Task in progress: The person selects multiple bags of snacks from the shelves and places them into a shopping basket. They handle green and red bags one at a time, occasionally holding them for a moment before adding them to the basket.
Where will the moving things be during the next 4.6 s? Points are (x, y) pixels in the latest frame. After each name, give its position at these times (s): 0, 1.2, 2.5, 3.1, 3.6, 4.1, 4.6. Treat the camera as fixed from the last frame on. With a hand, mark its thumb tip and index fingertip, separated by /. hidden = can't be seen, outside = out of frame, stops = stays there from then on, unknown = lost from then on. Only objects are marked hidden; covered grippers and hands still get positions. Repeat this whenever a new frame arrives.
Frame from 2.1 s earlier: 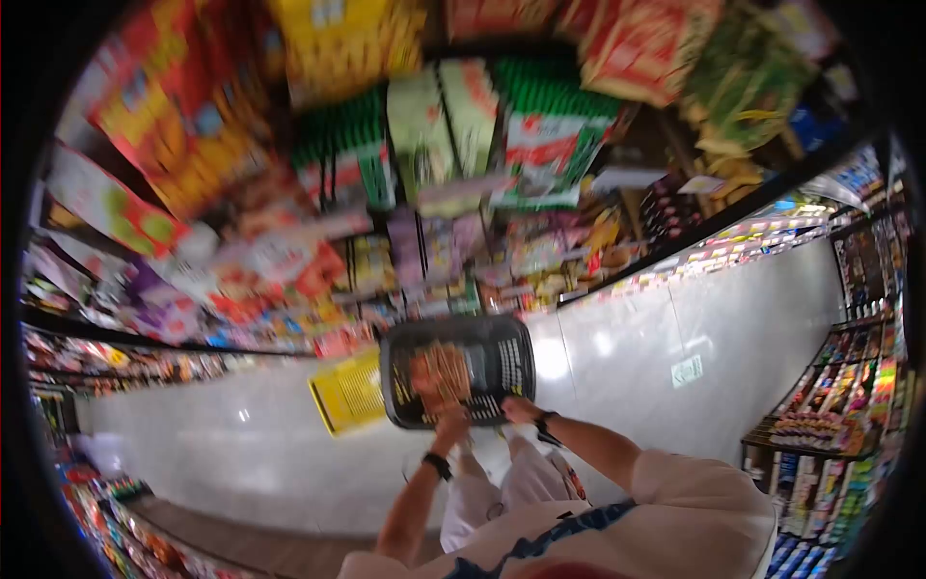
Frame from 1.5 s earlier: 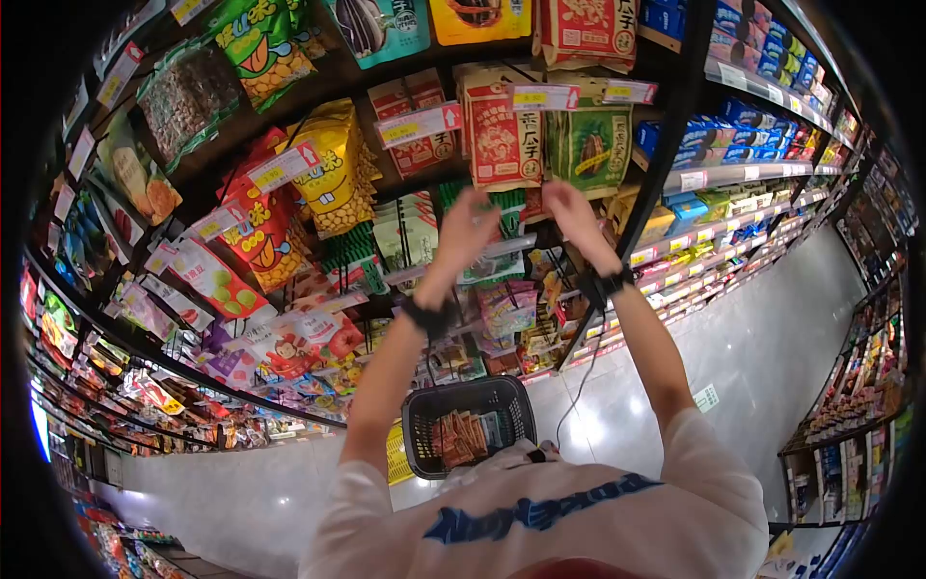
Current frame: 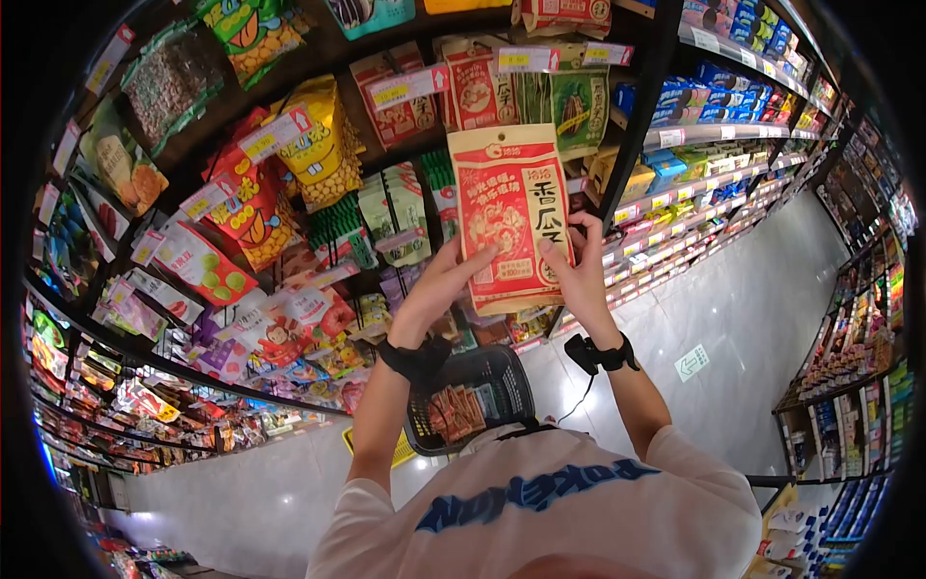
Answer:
red sunflower seed bag: (511, 220) (460, 420) (439, 408) stops
red sunflower seed bag: (482, 90) (482, 90) (482, 90) (482, 91) (500, 112) (532, 132) (491, 343)
left hand: (493, 247)/(495, 233) (446, 421)/(453, 420) (449, 342)/(461, 338) (477, 117)/(450, 114) (472, 131)/(465, 129) (504, 164)/(497, 152) (497, 375)/(499, 351)
right hand: (545, 242)/(567, 222) (461, 413)/(470, 403) (517, 303)/(512, 296) (505, 128)/(507, 125) (527, 142)/(526, 147) (573, 173)/(562, 172) (524, 345)/(528, 345)

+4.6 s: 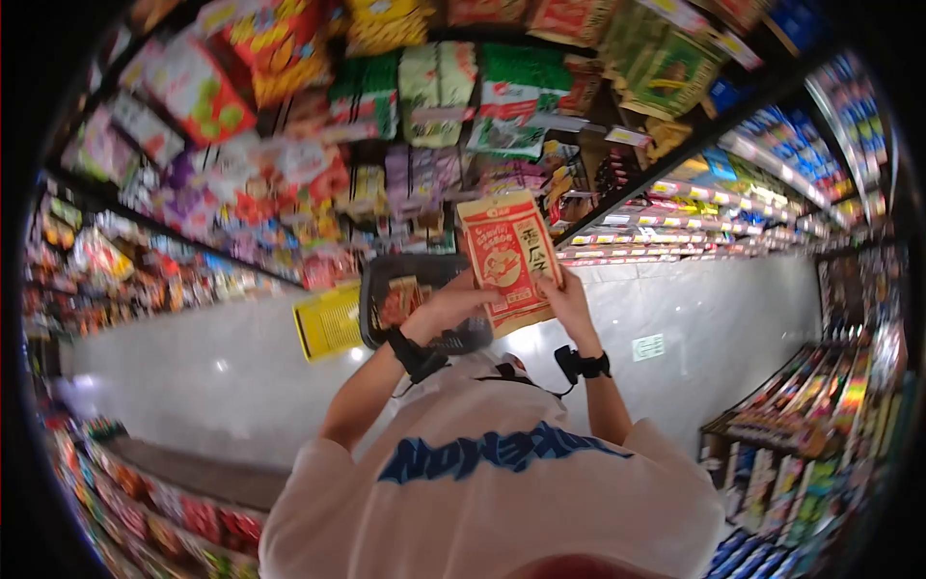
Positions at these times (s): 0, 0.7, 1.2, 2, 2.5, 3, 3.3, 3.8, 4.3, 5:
red sunflower seed bag: (509, 261) (423, 335) (402, 315) (395, 306) stops
red sunflower seed bag: (567, 14) (567, 14) (567, 14) (567, 14) (567, 14) (583, 4) (618, 13) (666, 56) (522, 213) (395, 309)
left hand: (504, 297)/(510, 271) (417, 341)/(418, 340) (387, 323)/(386, 325) (403, 308)/(410, 309) (549, 81)/(555, 75) (561, 15)/(548, 7) (581, 1)/(577, 5) (622, 55)/(613, 51) (503, 254)/(509, 223) (411, 331)/(412, 329)
right hand: (539, 273)/(539, 274) (426, 327)/(433, 331) (400, 315)/(404, 316) (462, 316)/(459, 315) (601, 68)/(598, 62) (581, 41)/(605, 38) (638, 38)/(646, 47) (681, 106)/(688, 113) (539, 247)/(538, 229) (420, 317)/(422, 321)

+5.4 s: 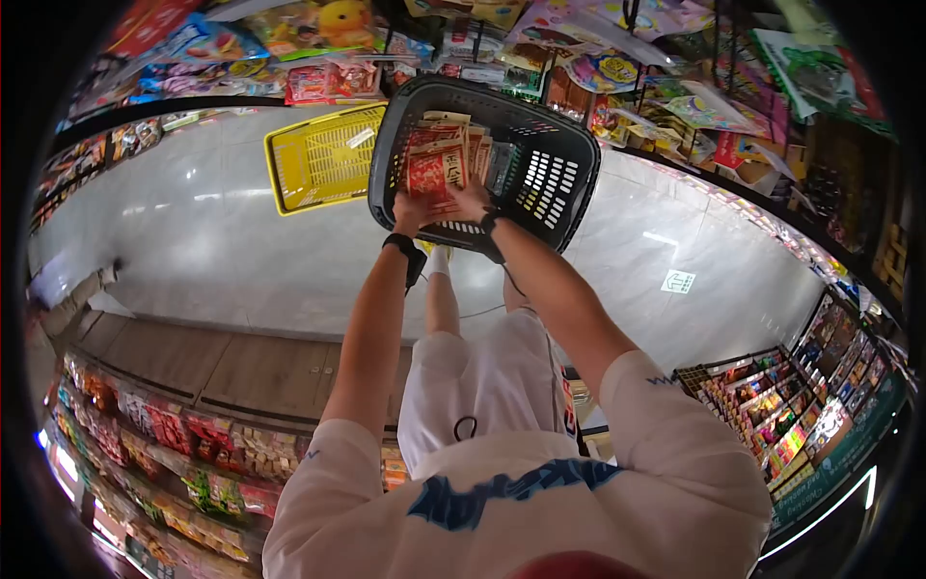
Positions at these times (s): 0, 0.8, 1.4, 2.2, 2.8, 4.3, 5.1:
green sunflower seed bag: hidden hidden hidden hidden (780, 328) (506, 165) (506, 165)
left hand: (424, 196)/(418, 194) (494, 226)/(491, 215) unknown
right hand: (446, 185)/(462, 177) (592, 254)/(588, 246) unknown

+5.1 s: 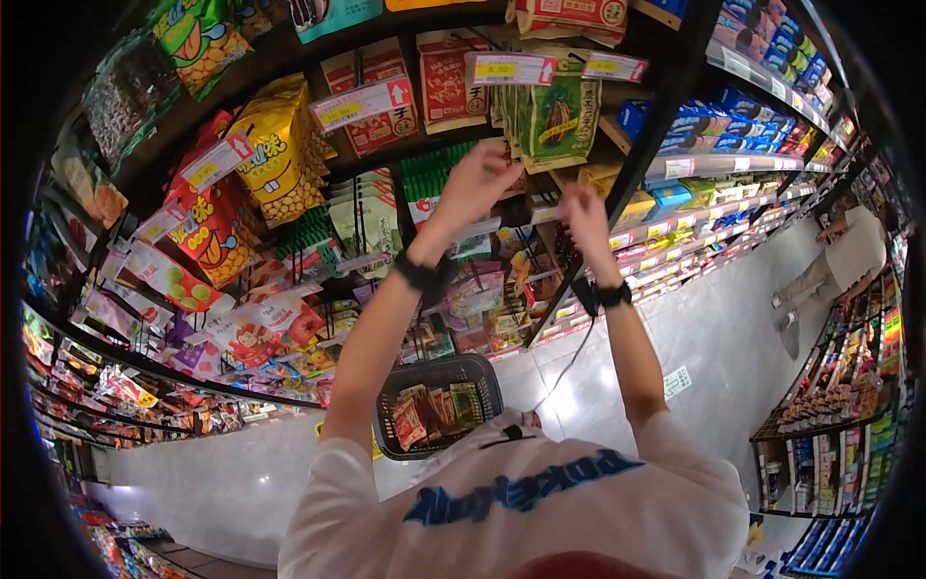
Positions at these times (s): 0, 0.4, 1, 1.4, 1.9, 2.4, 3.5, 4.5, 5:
green sunflower seed bag: (561, 120) (566, 120) (576, 132) (597, 208) (465, 396) (463, 413) (465, 400) stops
green sunflower seed bag: hidden hidden hidden (544, 117) (544, 117) (544, 117) (544, 117) (558, 123) (602, 160)
left hand: (520, 170)/(502, 150) (542, 143)/(526, 146) (534, 131)/(521, 123) (551, 258)/(541, 213) (451, 404)/(451, 393) (453, 415)/(452, 420) (458, 389)/(462, 391) (533, 123)/(510, 124) (573, 163)/(562, 152)
right hand: (570, 194)/(567, 193) (572, 148)/(601, 139) (602, 163)/(627, 168) (622, 274)/(654, 256) (478, 401)/(481, 406) (465, 405)/(469, 410) (494, 391)/(489, 392) (585, 143)/(586, 149) (647, 191)/(627, 193)

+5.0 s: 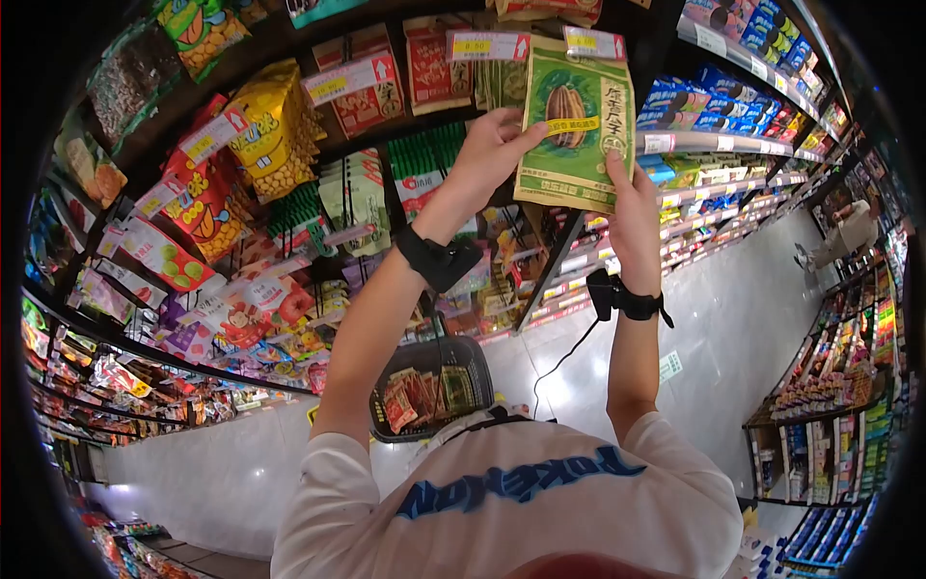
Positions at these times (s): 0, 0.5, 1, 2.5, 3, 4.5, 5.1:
green sunflower seed bag: (574, 126) (495, 252) (444, 389) (456, 386) stops
pale green sunflower seed bag: hidden (532, 90) (532, 90) (532, 90) (532, 90) (560, 117) (518, 221)
left hand: (544, 127)/(536, 120) (480, 261)/(477, 244) (436, 388)/(439, 387) (451, 401)/(452, 406) (451, 277)/(462, 268) (559, 108)/(535, 103) (503, 239)/(485, 218)
right hand: (617, 151)/(599, 156) (529, 284)/(526, 285) (461, 388)/(465, 393) (466, 410)/(469, 410) (518, 258)/(513, 261) (595, 111)/(584, 116) (548, 228)/(545, 229)

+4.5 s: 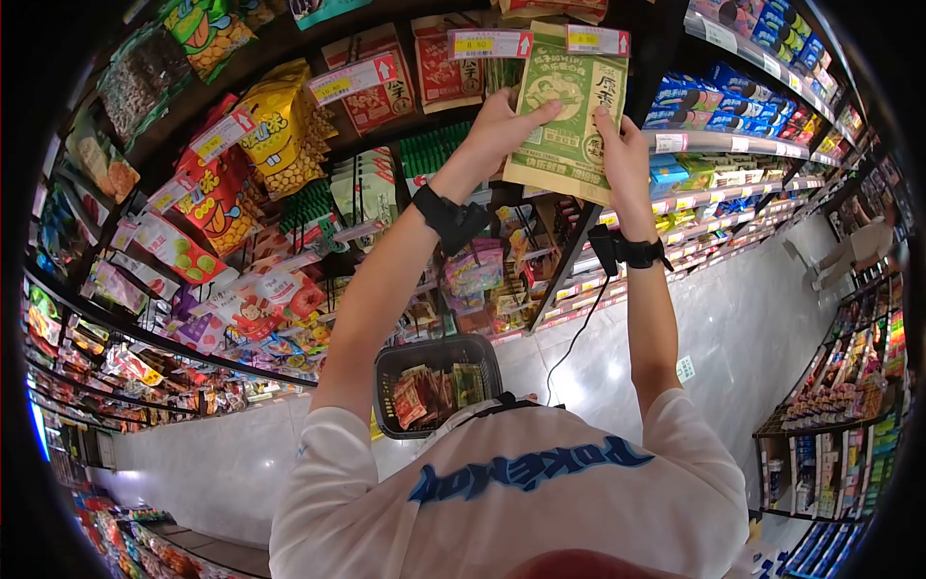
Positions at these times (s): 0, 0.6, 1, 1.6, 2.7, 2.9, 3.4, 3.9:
pale green sunflower seed bag: (567, 116) (524, 221) (444, 274) (426, 382) (468, 382) stops
left hand: (562, 105)/(540, 101) (503, 239)/(488, 217) (396, 313)/(398, 291) (398, 386)/(402, 385) (469, 397)/(461, 397) (472, 404)/(467, 403) (444, 361)/(450, 357) (501, 153)/(510, 141)
right hand: (601, 109)/(590, 114) (550, 228)/(548, 229) (452, 280)/(452, 274) (420, 367)/(429, 371) (468, 401)/(475, 402) (464, 399)/(469, 397) (449, 351)/(449, 355) (561, 129)/(558, 127)

